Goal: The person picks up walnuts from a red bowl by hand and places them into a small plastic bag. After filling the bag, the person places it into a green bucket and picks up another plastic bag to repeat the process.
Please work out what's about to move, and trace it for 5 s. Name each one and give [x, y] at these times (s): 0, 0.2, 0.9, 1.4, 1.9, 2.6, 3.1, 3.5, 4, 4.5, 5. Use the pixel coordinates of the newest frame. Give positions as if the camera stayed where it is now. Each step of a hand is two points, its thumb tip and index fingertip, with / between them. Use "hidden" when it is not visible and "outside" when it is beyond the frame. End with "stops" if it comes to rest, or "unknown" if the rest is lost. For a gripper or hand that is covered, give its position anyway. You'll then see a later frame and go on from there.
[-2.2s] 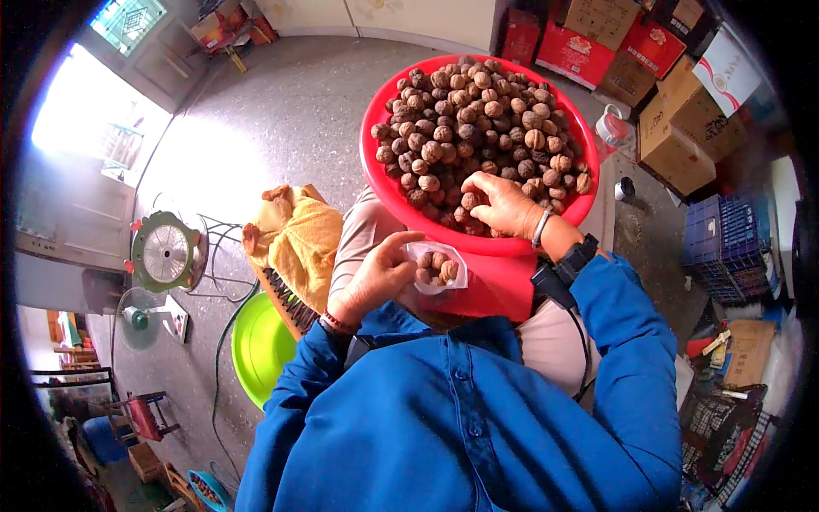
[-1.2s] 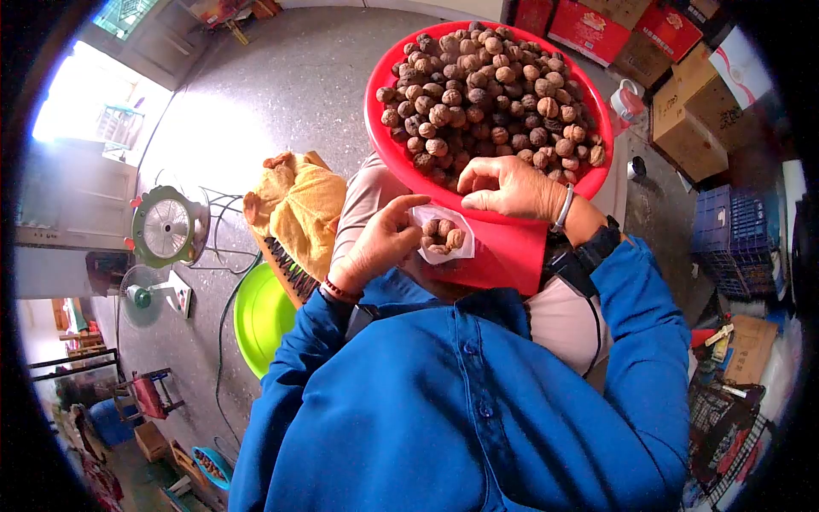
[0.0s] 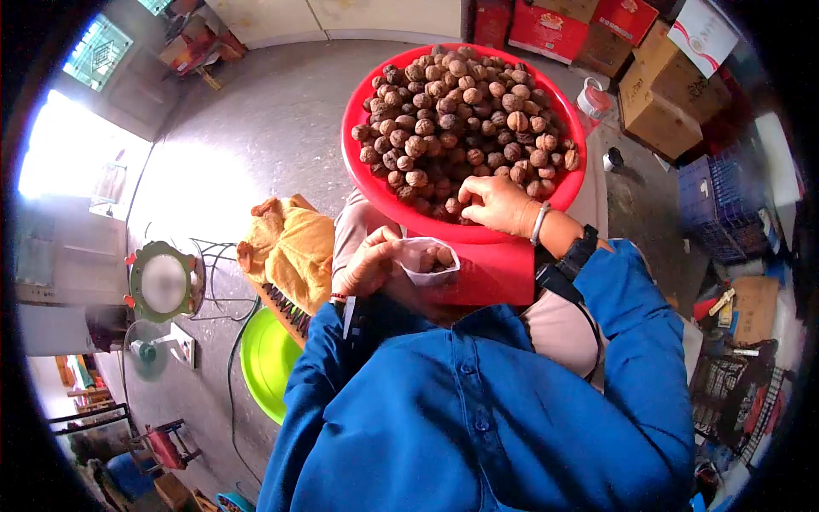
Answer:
brown walnut: hidden hidden hidden hidden hidden hidden hidden [441, 191] [449, 197] [433, 241] hidden
right hand: [468, 210]/[466, 201] [460, 207]/[456, 194] [445, 209]/[451, 198] [441, 228]/[442, 212] [469, 180]/[470, 172] [453, 191]/[433, 162] [447, 191]/[434, 172] [447, 193]/[440, 179] [447, 200]/[448, 188] [430, 227]/[434, 215] [454, 202]/[449, 193]

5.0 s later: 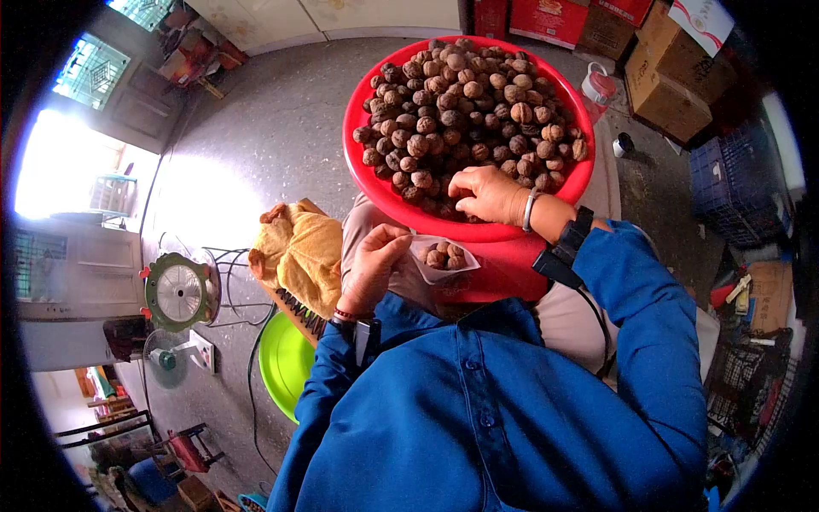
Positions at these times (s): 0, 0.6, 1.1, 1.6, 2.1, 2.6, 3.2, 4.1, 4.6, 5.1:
right hand: [460, 201]/[455, 191] [458, 215]/[448, 202] [451, 210]/[451, 201] [458, 217]/[451, 205] [447, 224]/[446, 215] [448, 209]/[452, 199] [510, 122]/[532, 102] [486, 135]/[489, 119] [465, 172]/[470, 146] [479, 161]/[488, 134]

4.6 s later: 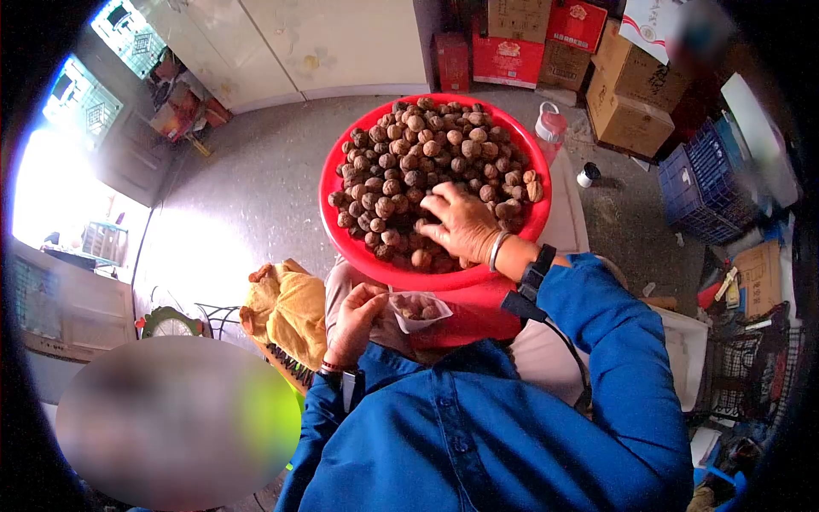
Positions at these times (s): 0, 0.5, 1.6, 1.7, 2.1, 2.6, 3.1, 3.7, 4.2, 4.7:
left hand: [381, 289]/[383, 291] [384, 292]/[384, 291] [402, 202]/[383, 180] [409, 207]/[389, 183] [420, 224]/[410, 190] [423, 233]/[422, 190] [410, 218]/[394, 179] [402, 214]/[381, 178] stops
right hand: [425, 228]/[428, 203] [439, 216]/[445, 189] [455, 214]/[449, 200] [458, 213]/[450, 200] [461, 213]/[451, 202] [447, 200]/[446, 192] [440, 146]/[458, 117] [430, 131]/[447, 114] [439, 151]/[449, 147] [441, 167]/[445, 164]

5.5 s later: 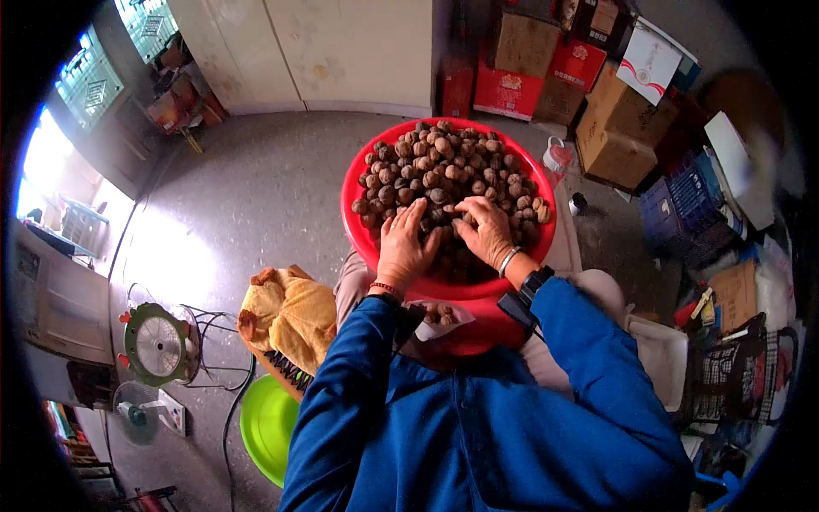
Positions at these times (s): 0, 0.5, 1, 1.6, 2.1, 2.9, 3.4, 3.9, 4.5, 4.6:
left hand: [438, 227]/[423, 196] [436, 226]/[420, 196] [432, 223]/[415, 192] [429, 220]/[409, 189] [430, 221]/[410, 190] [430, 218]/[407, 192] [430, 221]/[406, 193] [429, 218]/[411, 192] [415, 214]/[395, 193] [411, 213]/[390, 192]
right hand: [457, 218]/[460, 205] [437, 178]/[446, 156] [416, 147]/[426, 123] [421, 148]/[425, 140] [424, 167]/[431, 162] [426, 196]/[430, 187] [434, 209]/[427, 194] [432, 211]/[420, 196] [384, 173]/[386, 140] [380, 171]/[383, 139]

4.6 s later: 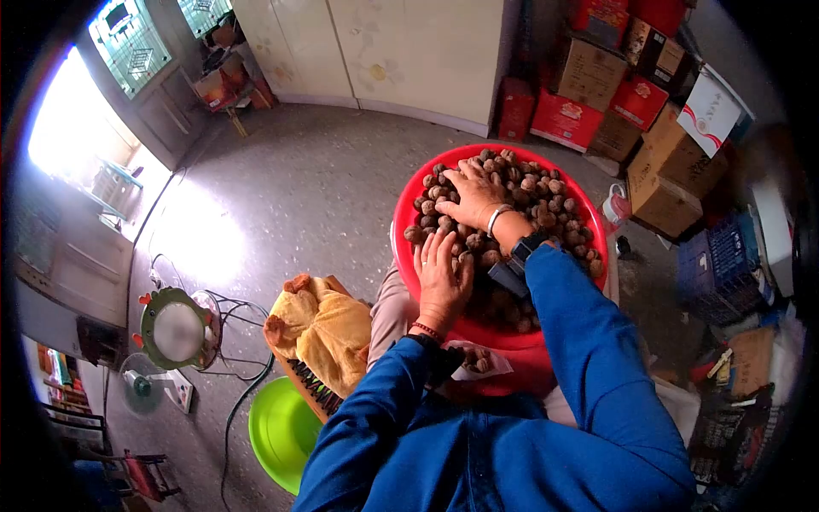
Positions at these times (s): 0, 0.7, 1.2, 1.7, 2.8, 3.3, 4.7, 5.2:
left hand: [469, 255]/[451, 230] [463, 252]/[446, 226] [463, 250]/[447, 226] [465, 253]/[447, 226] [490, 270]/[478, 250] [500, 279]/[490, 252] [494, 271]/[485, 245] [468, 253]/[456, 233]
right hand: [441, 202]/[447, 166] [433, 191]/[439, 184] [446, 184]/[453, 186] [449, 211]/[457, 208] [483, 237]/[486, 226] [507, 244]/[513, 232] [578, 230]/[592, 228] [576, 250]/[586, 240]

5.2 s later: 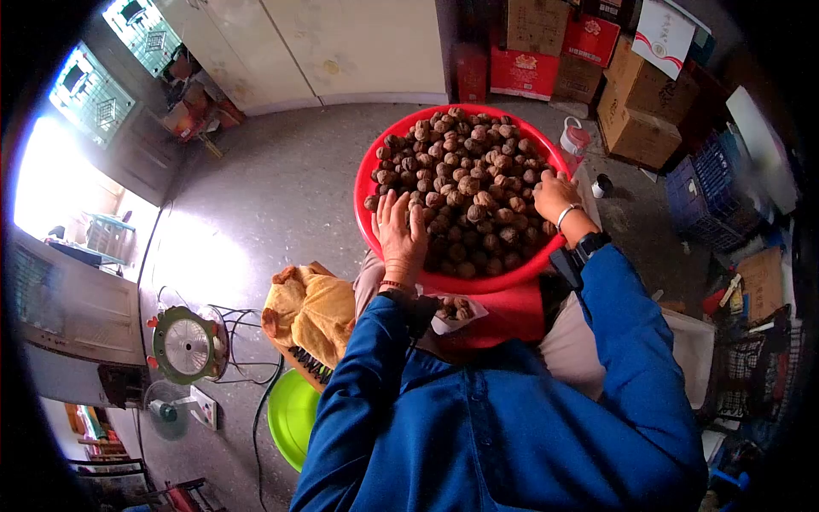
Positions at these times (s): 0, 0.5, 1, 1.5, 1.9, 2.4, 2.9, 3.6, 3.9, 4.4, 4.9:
left hand: [417, 205]/[404, 190] [396, 200]/[381, 183] [379, 202]/[375, 192] [422, 204]/[414, 187] [407, 267]/[396, 265] [441, 316]/[434, 318] [435, 313]/[434, 318] [435, 314]/[435, 316] [435, 314]/[436, 313] [433, 313]/[422, 313] [434, 313]/[422, 310]
right hand: [536, 187]/[546, 175] [546, 197]/[544, 181] [550, 207]/[542, 184] [556, 206]/[549, 190] [555, 209]/[547, 195] [558, 199]/[555, 189] [489, 247]/[479, 231] [492, 228]/[493, 222] [471, 248]/[465, 237] [468, 251]/[456, 237] [458, 284]/[447, 267]

